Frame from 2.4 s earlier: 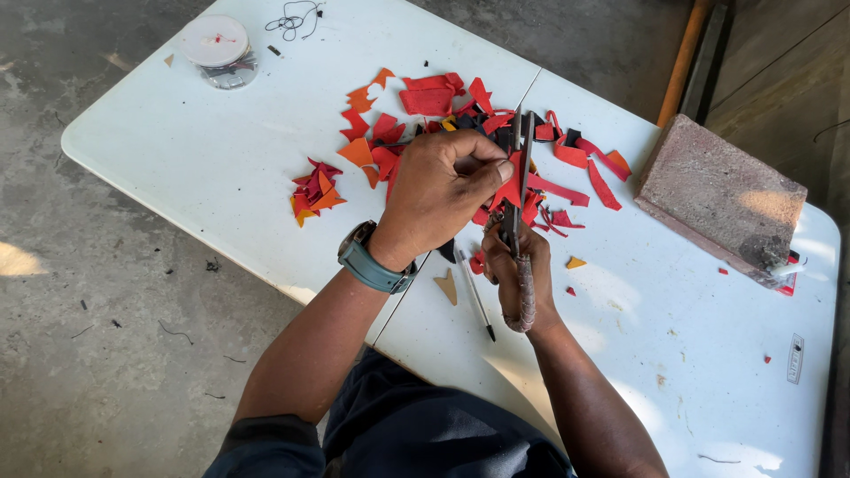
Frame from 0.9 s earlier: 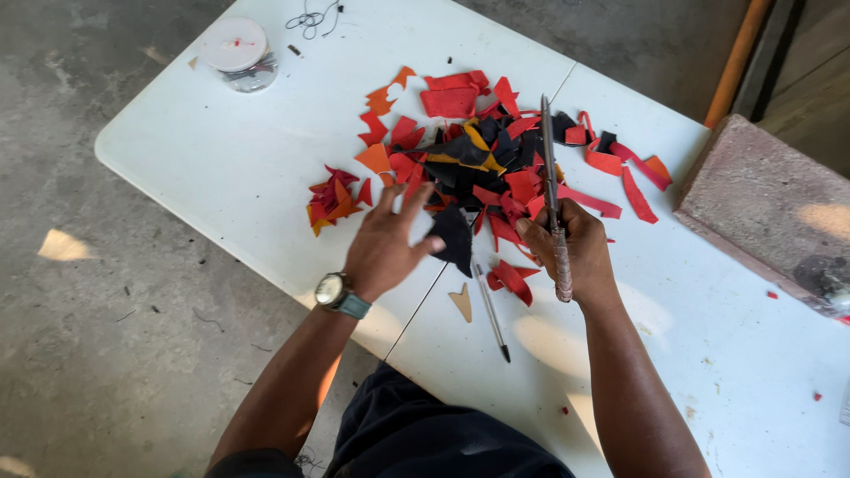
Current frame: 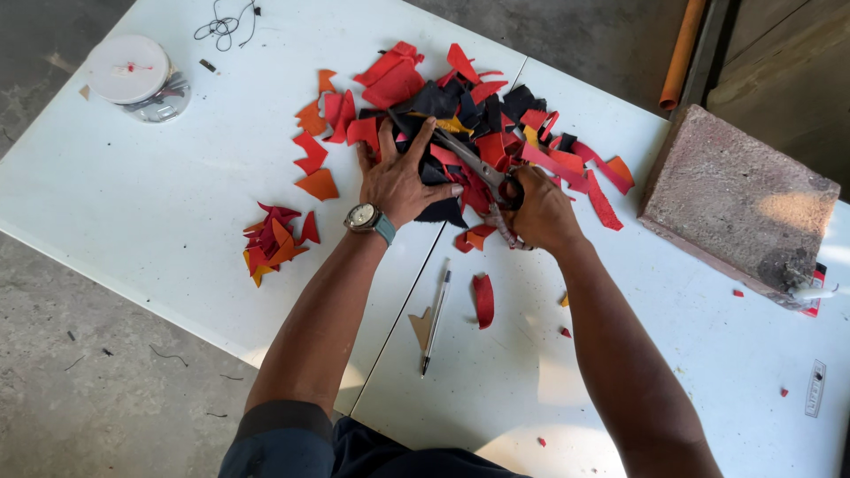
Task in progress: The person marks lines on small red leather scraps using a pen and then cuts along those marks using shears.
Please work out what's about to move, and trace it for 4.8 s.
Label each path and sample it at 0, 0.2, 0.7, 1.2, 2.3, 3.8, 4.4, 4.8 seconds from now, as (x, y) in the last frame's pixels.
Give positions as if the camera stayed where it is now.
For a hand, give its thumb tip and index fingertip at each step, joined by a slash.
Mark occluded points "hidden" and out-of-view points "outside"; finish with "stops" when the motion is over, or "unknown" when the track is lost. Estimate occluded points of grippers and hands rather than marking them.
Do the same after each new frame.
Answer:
metal shears with wrapped handles: (489, 179) (495, 171) (515, 183) (540, 243) (580, 263) stops
clear ballpoint pen: (436, 319) (436, 319) (436, 319) (436, 319) (453, 321) (466, 239) (469, 247) (483, 223)
tan cardboard template: (421, 327) (421, 327) (421, 327) hidden hidden (462, 248) (455, 242) (450, 238)
four-sided red leather scrap: hidden hidden hidden hidden (498, 159) (498, 159) (495, 159) (446, 216)
left hand: (459, 192)/(429, 114) (463, 184)/(433, 108) (444, 200)/(417, 142) (427, 351)/(417, 326) (430, 372)/(430, 352) (455, 230)/(445, 217) (479, 174)/(471, 173) (434, 224)/(429, 218)
right hand: (511, 212)/(516, 191) (511, 204)/(520, 185) (518, 215)/(536, 198) (545, 270)/(557, 239) (444, 318)/(449, 283) (472, 274)/(469, 240) (454, 268)/(467, 249) (472, 242)/(479, 228)

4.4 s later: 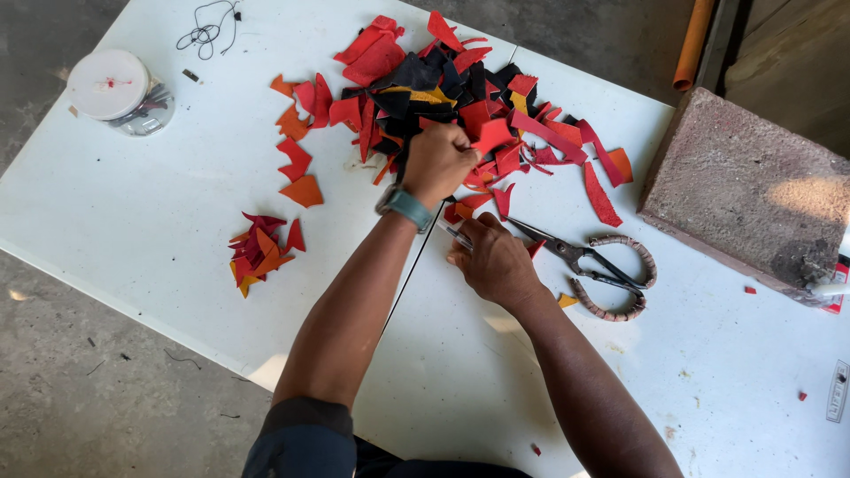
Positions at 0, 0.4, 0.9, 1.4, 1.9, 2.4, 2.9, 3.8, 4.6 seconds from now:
clear ballpoint pen: (461, 239) (473, 213) (458, 208) (430, 201) (451, 197) (445, 199) (444, 194) (438, 192) (463, 175)
tan cardboard template: (446, 234) (441, 230) (434, 225) (417, 227) (421, 229) (421, 232) (422, 233) (413, 225) hidden
four-sided red leather scrap: (491, 135) (434, 206) (419, 220) (419, 239) (425, 235) (423, 237) (423, 235) (417, 226) (413, 216)
left hand: (475, 152)/(467, 151) (424, 214)/(419, 207) (412, 225)/(407, 202) (417, 239)/(412, 215) (421, 240)/(411, 217) (423, 241)/(412, 218) (419, 234)/(423, 231) (410, 228)/(412, 219) (441, 240)/(439, 227)
right hand: (448, 259)/(463, 237) (467, 230)/(475, 214) (445, 224)/(447, 217) (424, 227)/(430, 215) (444, 218)/(452, 211) (434, 222)/(448, 214) (436, 214)/(450, 203) (429, 206)/(446, 197) (464, 121)/(457, 150)

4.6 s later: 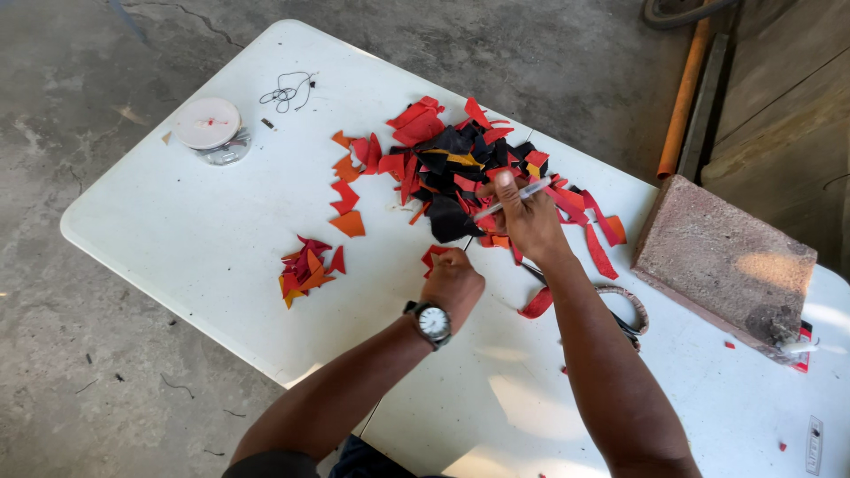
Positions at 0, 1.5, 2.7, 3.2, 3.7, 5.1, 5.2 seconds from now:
clear ballpoint pen: (509, 199) (491, 197) (444, 197) (426, 212) (428, 204) (431, 199) (433, 198)
four-sided red leather scrap: (434, 259) (441, 256) (417, 241) (416, 243) (418, 243) (420, 232) (421, 233)
left hand: (456, 283)/(455, 272) (465, 290)/(463, 268) (452, 259)/(446, 238) (459, 264)/(456, 243) (453, 263)/(452, 244) (424, 263)/(429, 247) (419, 260)/(429, 246)
right hand: (500, 174)/(488, 199) (468, 210)/(469, 214) (431, 215)/(433, 216) (417, 233)/(420, 232) (419, 219)/(423, 222) (423, 213)/(426, 209) (423, 214)/(425, 207)

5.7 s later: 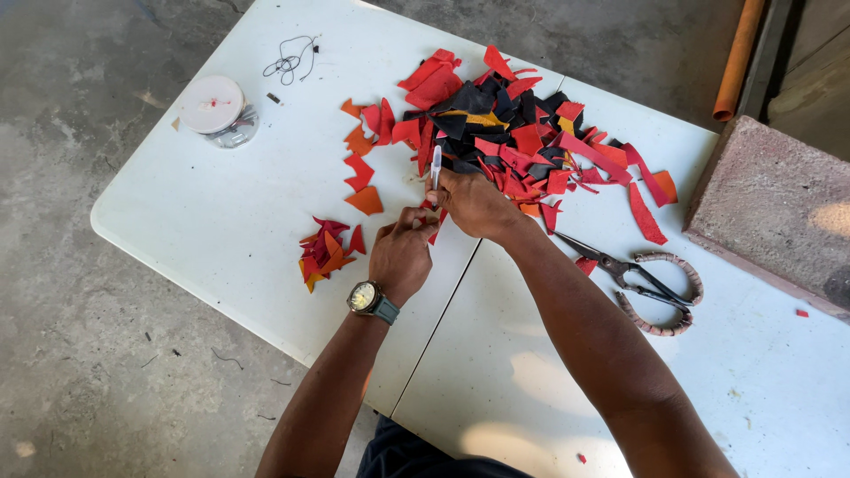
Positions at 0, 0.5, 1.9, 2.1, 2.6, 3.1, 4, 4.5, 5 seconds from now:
metal shears with wrapped handles: (622, 270) (622, 270) (622, 270) (622, 270) (622, 270) (622, 270) (622, 270) (615, 262) (644, 238)
clear ballpoint pen: (436, 175) (444, 174) (444, 195) (441, 198) (439, 201) (449, 186) (482, 229) stops
four-sided red leather scrap: (432, 222) (434, 224) (433, 227) (431, 231) (431, 231) (432, 230) (431, 201) (456, 179) (448, 142)
left hand: (419, 243)/(437, 223) (415, 237)/(434, 228) (429, 224)/(427, 214) (432, 218)/(430, 213) (432, 221)/(426, 218) (430, 218)/(431, 210) (435, 222)/(416, 192) (458, 189)/(455, 177) (456, 150)/(449, 142)
right hand: (429, 194)/(434, 186) (434, 194)/(440, 190) (435, 212)/(444, 209) (432, 220)/(434, 212) (430, 222)/(435, 216) (435, 209)/(441, 205) (559, 230)/(566, 223) (661, 299)/(652, 260) (628, 280)/(642, 262)

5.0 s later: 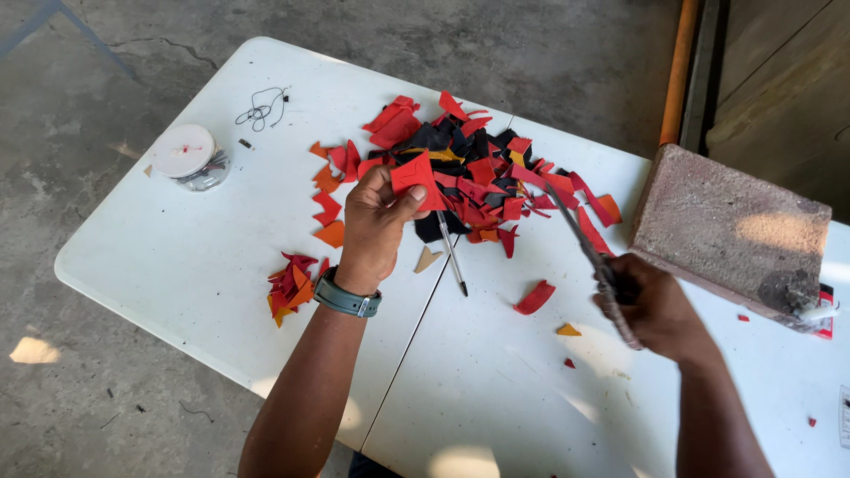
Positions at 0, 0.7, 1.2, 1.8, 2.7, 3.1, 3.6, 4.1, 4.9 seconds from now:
metal shears with wrapped handles: (598, 263) (472, 242) (475, 244) (479, 251) (489, 263) (496, 261) (500, 237) (562, 222) (481, 246)
four-sided red leather scrap: (416, 181) (444, 164) (449, 171) (454, 186) (478, 219) (479, 223) (455, 228) (481, 212) (467, 167)
left hand: (423, 187)/(417, 181) (450, 180)/(439, 172) (449, 178)/(453, 179) (454, 186)/(438, 215) (477, 212)/(471, 224) (477, 213)/(483, 214) (459, 228)/(460, 222) (475, 229)/(472, 221) (468, 185)/(451, 178)
right hand: (591, 304)/(603, 287) (446, 266)/(452, 252) (462, 277)/(466, 278) (464, 273)/(465, 273) (479, 292)/(483, 289) (479, 279)/(481, 283) (476, 249)/(474, 268) (511, 215)/(522, 222) (458, 272)/(459, 256)

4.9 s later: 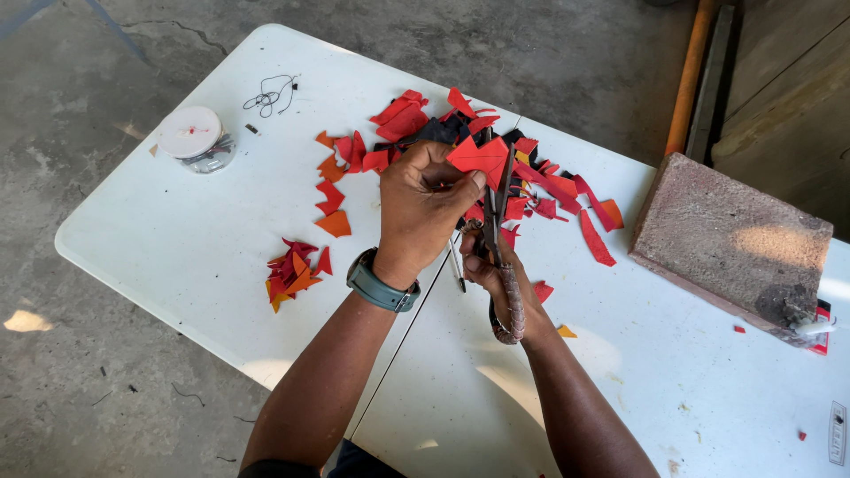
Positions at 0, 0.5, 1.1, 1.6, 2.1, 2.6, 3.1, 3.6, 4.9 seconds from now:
metal shears with wrapped handles: (494, 232) (500, 239) (512, 248) (515, 251) (513, 250) (518, 246) (517, 239) (530, 243) (559, 194)
four-sided red leather scrap: (481, 158) (479, 164) (484, 177) (493, 201) (493, 198) (502, 194) (520, 197) (519, 200) (488, 180)
left hand: (480, 176)/(464, 168) (481, 182)/(471, 170) (482, 194)/(478, 179) (493, 210)/(482, 202) (491, 205)/(459, 213) (504, 204)/(482, 216) (515, 205)/(512, 203) (507, 202)/(511, 199) (472, 180)/(473, 174)
right hand: (464, 262)/(465, 248) (473, 265)/(476, 264) (505, 282)/(504, 281) (503, 292)/(499, 277) (498, 285)/(502, 280) (489, 272)/(492, 274) (488, 273)/(484, 267) (508, 278)/(512, 277) (505, 215)/(509, 229)

